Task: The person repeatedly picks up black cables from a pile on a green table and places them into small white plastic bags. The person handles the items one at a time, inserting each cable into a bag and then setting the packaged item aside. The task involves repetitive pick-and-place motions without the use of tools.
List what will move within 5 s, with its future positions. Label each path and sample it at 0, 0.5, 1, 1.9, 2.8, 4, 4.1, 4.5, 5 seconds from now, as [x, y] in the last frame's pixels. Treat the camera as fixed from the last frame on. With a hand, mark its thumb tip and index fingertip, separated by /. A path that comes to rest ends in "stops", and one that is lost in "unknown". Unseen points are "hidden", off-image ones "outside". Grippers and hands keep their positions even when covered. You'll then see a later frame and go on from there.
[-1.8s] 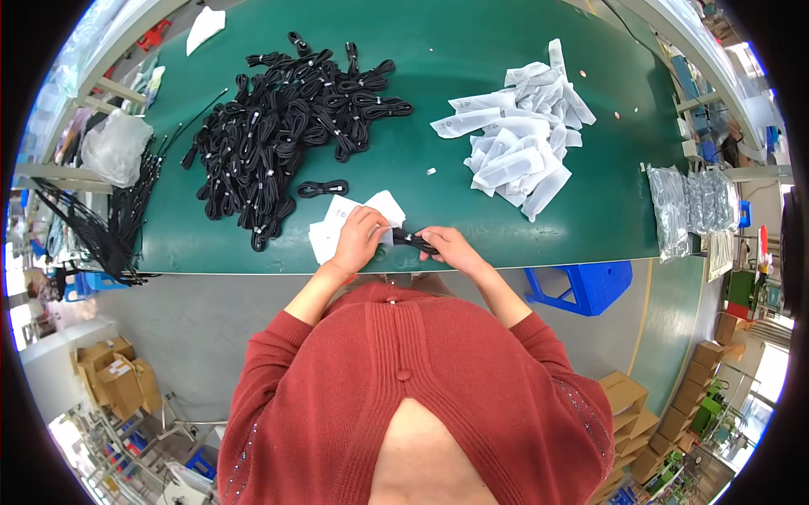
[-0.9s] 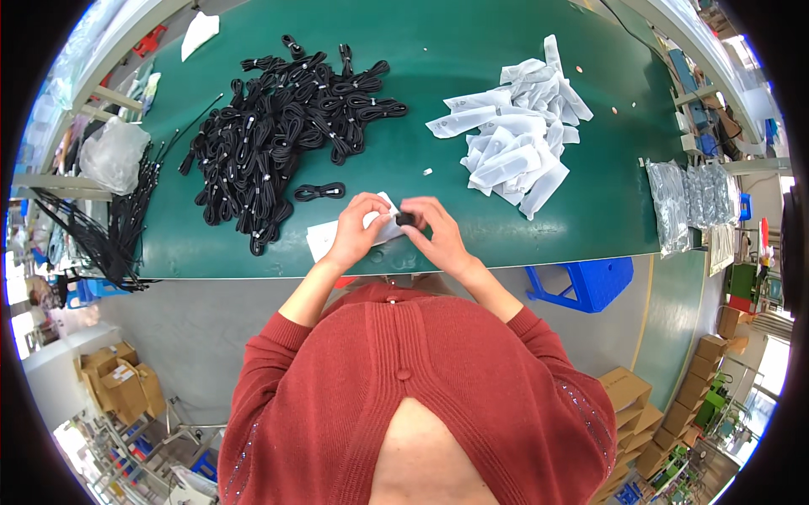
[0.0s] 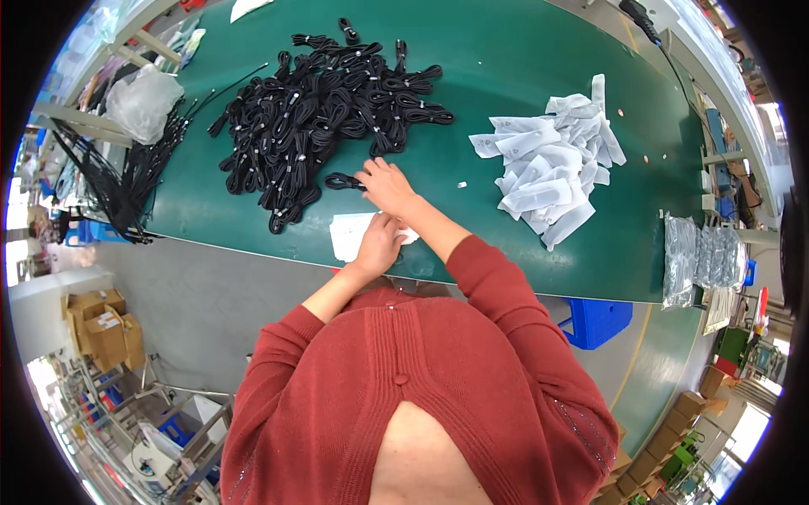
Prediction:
coiled black cable: [348, 182] [438, 197] [426, 232] [429, 223] hidden hidden hidden hidden hidden
small white plastic bag: hidden hidden [398, 232] [407, 221] [521, 156] [521, 156] [521, 156] [521, 156] hidden
coiled black cable: hidden hidden hidden hidden [418, 118] [429, 239] [430, 251] [427, 228] hidden
small white plastic bag: hidden hidden hidden hidden hidden [361, 220] [374, 216] [402, 232] [505, 178]
left hand: [403, 237]/[402, 228] [406, 230]/[406, 221] [397, 224]/[396, 221] [409, 220]/[407, 216] [409, 230]/[405, 218] [402, 229]/[400, 225] [407, 236]/[408, 233] [410, 228]/[411, 224] [400, 210]/[400, 205]
right hand: [367, 189]/[361, 178] [454, 206]/[448, 202] [445, 245]/[441, 232] [433, 232]/[435, 213] [430, 140]/[429, 118] [429, 243]/[427, 234] [431, 236]/[426, 244] [426, 237]/[428, 224] [543, 172]/[552, 162]

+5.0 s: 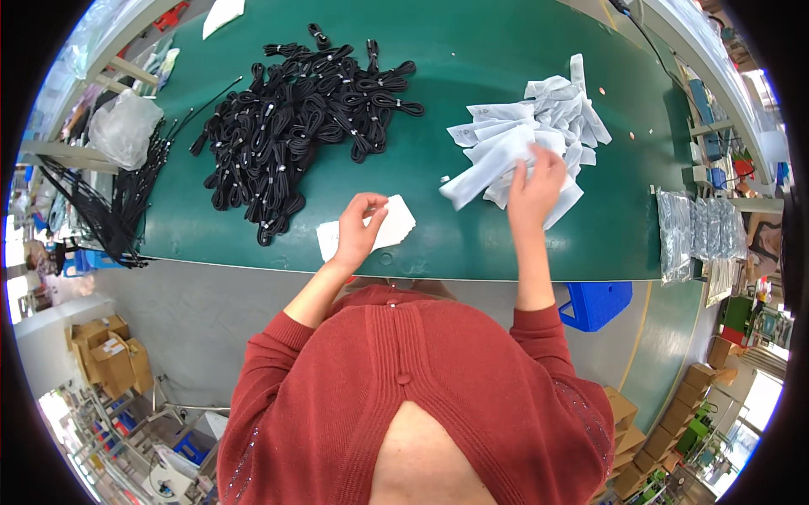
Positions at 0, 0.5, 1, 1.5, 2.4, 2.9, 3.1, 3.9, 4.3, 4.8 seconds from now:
small white plastic bag: [489, 168] [507, 153] [507, 153] [507, 153] [507, 153] hidden hidden hidden hidden hidden
coiled black cable: hidden [370, 130] [434, 205] [416, 231] [415, 219] hidden hidden hidden hidden hidden
small white plastic bag: hidden hidden hidden [384, 231] [404, 225] [511, 151] [511, 151] hidden hidden hidden
left hand: [385, 209]/[384, 205] [386, 234]/[384, 228] [395, 232]/[394, 224] [384, 223]/[382, 220] [398, 215]/[397, 213] [388, 226]/[385, 215] [394, 230]/[391, 219] [387, 219]/[383, 218] stops
right hand: [526, 159]/[534, 148] [361, 148]/[365, 133] [439, 211]/[440, 209] [425, 242]/[428, 232] [409, 232]/[416, 210] [469, 141]/[473, 122] [382, 144]/[381, 123] [447, 218]/[432, 219] [427, 239]/[425, 227] [423, 245]/[420, 234]

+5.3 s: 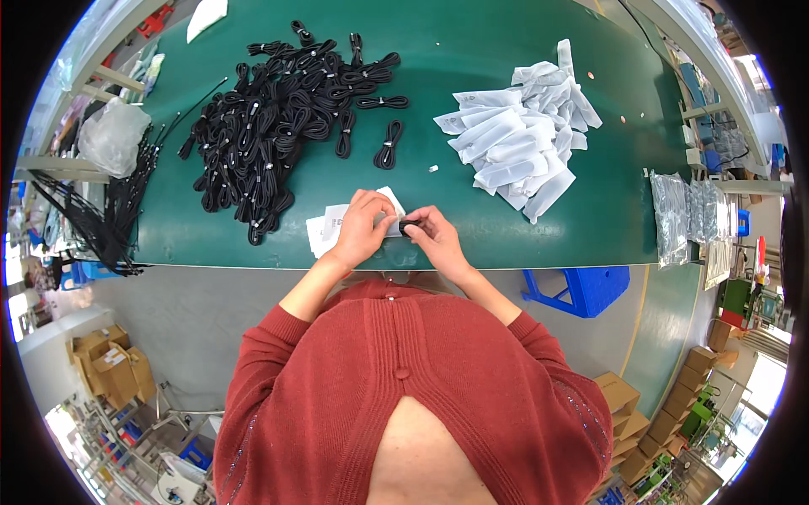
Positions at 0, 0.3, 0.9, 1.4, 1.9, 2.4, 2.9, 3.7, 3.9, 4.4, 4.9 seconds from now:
coiled black cable: [408, 227] [410, 198] hidden hidden hidden hidden hidden hidden hidden hidden hidden
small white plastic bag: [344, 221] [400, 200] [512, 155] [512, 155] [512, 155] [512, 155] hidden hidden hidden hidden hidden
coiled black cable: [388, 144] [388, 144] [390, 141] [408, 187] [402, 227] [398, 220] hidden hidden hidden hidden hidden
small white plastic bag: hidden hidden hidden hidden [334, 219] [380, 225] [461, 176] hidden hidden hidden hidden
coiled black cable: [383, 102] [383, 102] [383, 102] [383, 102] [383, 102] [383, 102] [383, 102] [383, 102] [383, 102] [373, 132] [419, 205]
left hand: [392, 217]/[388, 214] [398, 196]/[397, 196] [386, 220]/[379, 211] [375, 222]/[372, 219] [372, 218]/[370, 215] [382, 222]/[380, 218] [393, 194]/[396, 186] [375, 230]/[374, 224] [361, 230]/[359, 225] [378, 230]/[375, 221] [383, 218]/[380, 215]
right hand: [407, 228]/[408, 214] [407, 216]/[413, 192] [380, 166]/[384, 144] [418, 196]/[419, 183] [412, 230]/[409, 221] [397, 233]/[401, 208] [477, 162]/[487, 149] [526, 150]/[535, 134] [518, 132]/[533, 118] [383, 148]/[382, 133] [421, 213]/[423, 196]

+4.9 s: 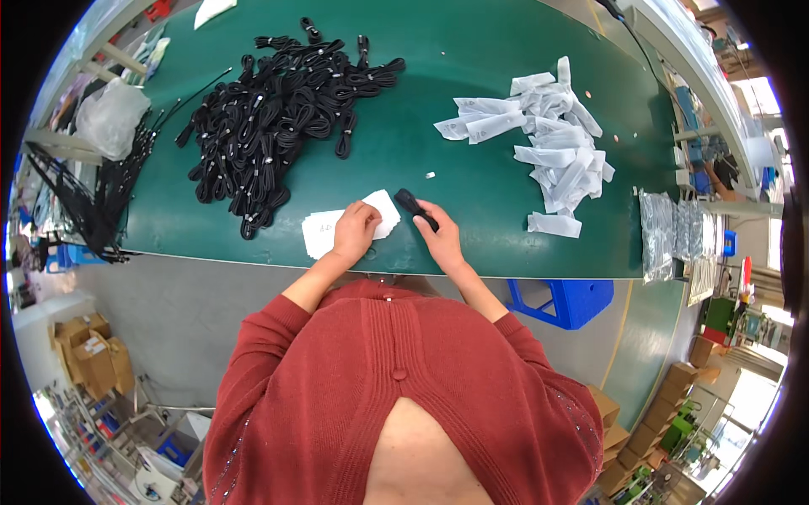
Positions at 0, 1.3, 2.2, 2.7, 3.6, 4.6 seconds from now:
small white plastic bag: hidden [400, 175] [490, 166] [496, 159] stops
coiled black cable: [345, 135] [345, 135] [345, 135] [367, 145] [398, 223] hidden
small white plastic bag: hidden hidden hidden hidden [370, 224] [426, 199]
left hand: [377, 220]/[374, 218] [398, 192]/[397, 194] [364, 219]/[362, 210] [380, 226]/[376, 216] [373, 218]/[370, 215] [396, 199]/[397, 195]
right hand: [416, 218]/[418, 201] [412, 201]/[416, 180] [480, 148]/[479, 127] [372, 152]/[369, 137] [398, 231]/[396, 222] [447, 182]/[448, 181]

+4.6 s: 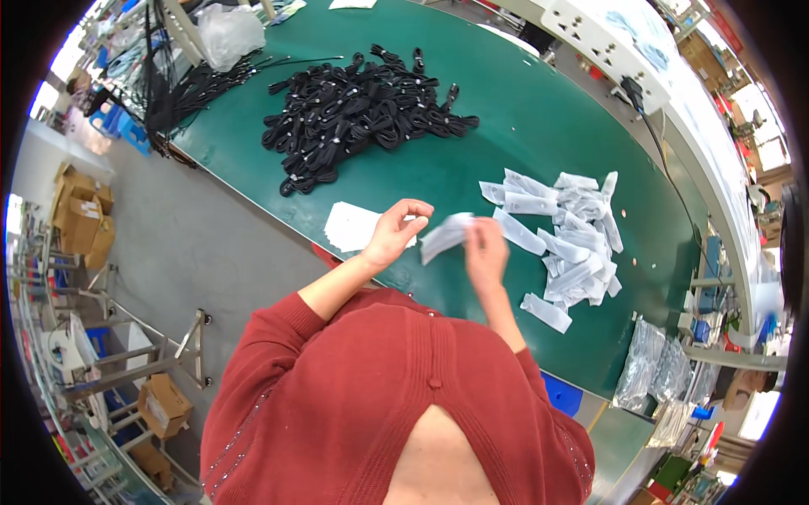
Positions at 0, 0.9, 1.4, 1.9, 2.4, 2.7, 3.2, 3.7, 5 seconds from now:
small white plastic bag: [446, 235] [527, 240] [527, 240] [527, 240] [527, 240] [527, 240] [527, 240] hidden hidden
coiled black cable: hidden [367, 206] [437, 232] [420, 246] [411, 256] [409, 267] [401, 218] hidden hidden
small white plastic bag: hidden hidden hidden hidden [371, 220] [369, 221] [407, 217] [469, 223] [528, 239]
left hand: [423, 219]/[425, 217] [365, 215]/[367, 198] [392, 249]/[397, 236] [391, 236]/[390, 233] [394, 242]/[395, 239] [396, 249]/[398, 246] [395, 208]/[395, 210] [414, 198]/[417, 193] [398, 242]/[399, 237]
right hand: [471, 227]/[472, 227] [380, 220]/[379, 194] [439, 240]/[439, 230] [424, 252]/[424, 244] [418, 252]/[420, 248] [423, 245]/[414, 257] [399, 235]/[412, 217] [499, 220]/[502, 221] [440, 258]/[444, 253]

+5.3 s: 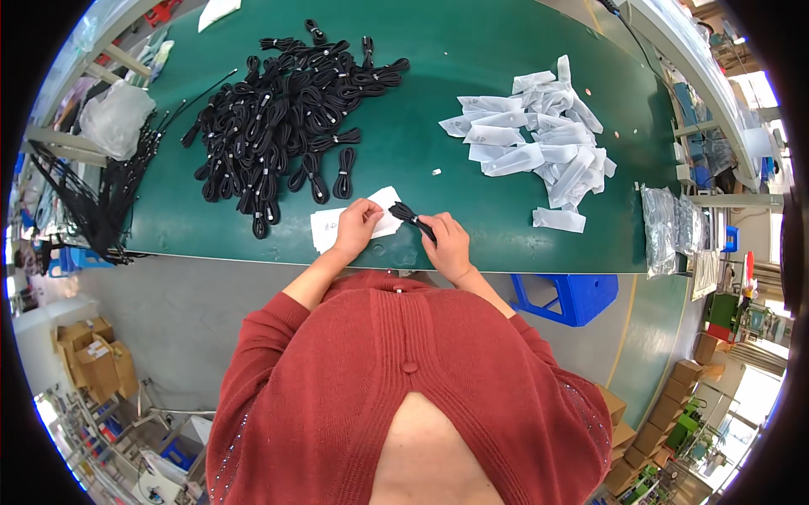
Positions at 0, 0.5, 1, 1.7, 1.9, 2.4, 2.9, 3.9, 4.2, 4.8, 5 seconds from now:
small white plastic bag: [378, 221] [349, 213] [407, 201] [501, 147] stops
coiled black cable: [344, 173] [344, 173] [344, 173] [357, 172] [393, 155] [397, 219] [402, 233] hidden hidden hidden hidden
small white plastic bag: hidden hidden hidden hidden hidden [373, 220] [345, 212] [408, 196] [426, 178] [469, 169] [469, 169]
coiled black cable: [316, 178] [316, 178] [316, 178] [316, 178] [316, 178] [316, 178] [316, 178] [316, 178] [316, 178] [315, 177] [342, 154]
left hand: [380, 214]/[378, 210] [387, 223]/[387, 221] [408, 195]/[408, 191] [384, 221]/[381, 218] [382, 220]/[379, 218] [376, 212]/[373, 210] [381, 223]/[380, 221] [393, 180]/[395, 183] [367, 195]/[368, 194] [389, 228]/[388, 211] [390, 229]/[388, 214]
right hand: [424, 234]/[423, 218] [414, 228]/[418, 219] [416, 201]/[420, 193] [367, 170]/[358, 163] [402, 160]/[401, 149] [406, 225]/[403, 212] [406, 219]/[404, 223] [470, 166]/[467, 165] [442, 181]/[451, 164] [320, 196]/[309, 184] [352, 167]/[351, 158]

